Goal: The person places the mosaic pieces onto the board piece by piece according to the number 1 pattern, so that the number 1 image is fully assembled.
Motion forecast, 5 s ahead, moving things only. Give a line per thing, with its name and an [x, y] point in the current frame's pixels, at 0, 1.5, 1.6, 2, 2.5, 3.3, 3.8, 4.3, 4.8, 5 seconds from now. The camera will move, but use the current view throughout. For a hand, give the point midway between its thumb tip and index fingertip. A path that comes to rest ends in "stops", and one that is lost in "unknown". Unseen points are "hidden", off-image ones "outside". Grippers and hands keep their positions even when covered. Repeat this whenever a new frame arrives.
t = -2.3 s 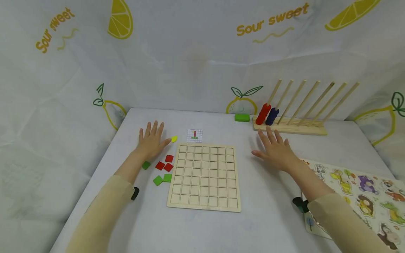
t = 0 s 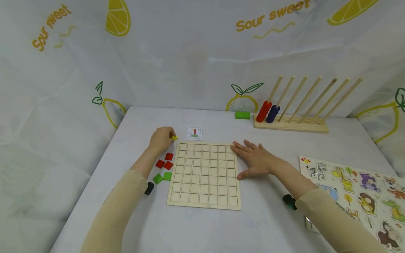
yellow mosaic tile: [175, 138] [197, 148] [198, 149] [199, 152] stops
left hand: [178, 138] [202, 148] [203, 149] [205, 152] [204, 154] [196, 148] [176, 148] [172, 157] stops

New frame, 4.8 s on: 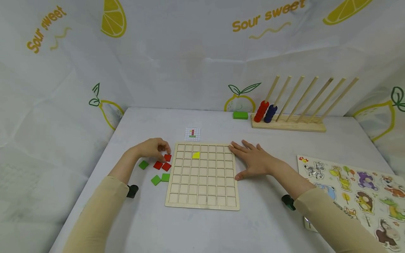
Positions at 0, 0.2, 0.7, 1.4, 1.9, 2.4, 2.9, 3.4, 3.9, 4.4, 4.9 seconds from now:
red square mosaic tile: [167, 157] [168, 158] [167, 157] [170, 154] [178, 151] [196, 152] [204, 154] stops
left hand: [171, 159] [170, 159] [169, 158] [174, 154] [183, 152] [201, 152] [209, 152] stops

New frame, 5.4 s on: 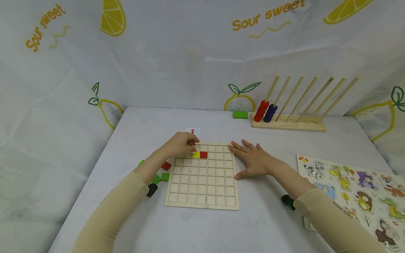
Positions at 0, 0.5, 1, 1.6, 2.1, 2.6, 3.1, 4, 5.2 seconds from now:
red square mosaic tile: [157, 163] [157, 163] [157, 163] [157, 163] [157, 165] [158, 164] [159, 163] [158, 162] [178, 156]
left hand: [202, 147] [178, 149] [164, 159] [163, 166] [162, 165] [163, 165] [162, 165] [161, 163] [181, 156]

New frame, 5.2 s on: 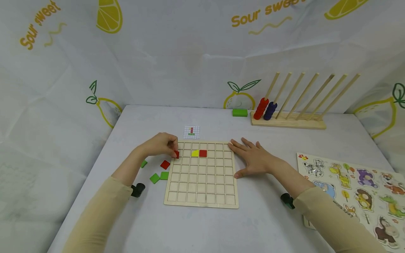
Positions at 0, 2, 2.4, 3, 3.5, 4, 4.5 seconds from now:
red square mosaic tile: [177, 155] [203, 161] stops
left hand: [180, 155] [208, 161] [207, 162] [207, 162] [198, 155] [175, 153] [168, 164]

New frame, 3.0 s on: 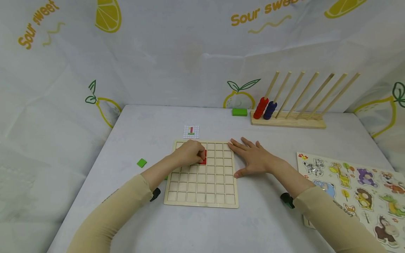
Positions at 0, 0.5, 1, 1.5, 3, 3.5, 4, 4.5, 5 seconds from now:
red square mosaic tile: [165, 164] [165, 164] [165, 164] [165, 164] [165, 164] [164, 164] [168, 162] [182, 161] [196, 160]
left hand: [207, 162] [198, 155] [175, 153] [167, 163] [168, 166] [165, 165] [170, 162] [185, 161] [199, 159]

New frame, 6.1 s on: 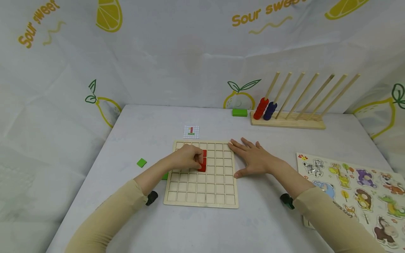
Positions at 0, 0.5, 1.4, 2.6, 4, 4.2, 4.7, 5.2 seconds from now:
left hand: [205, 167] [205, 169] [205, 169] [172, 153] [146, 163] [146, 164] [145, 165] [142, 164]

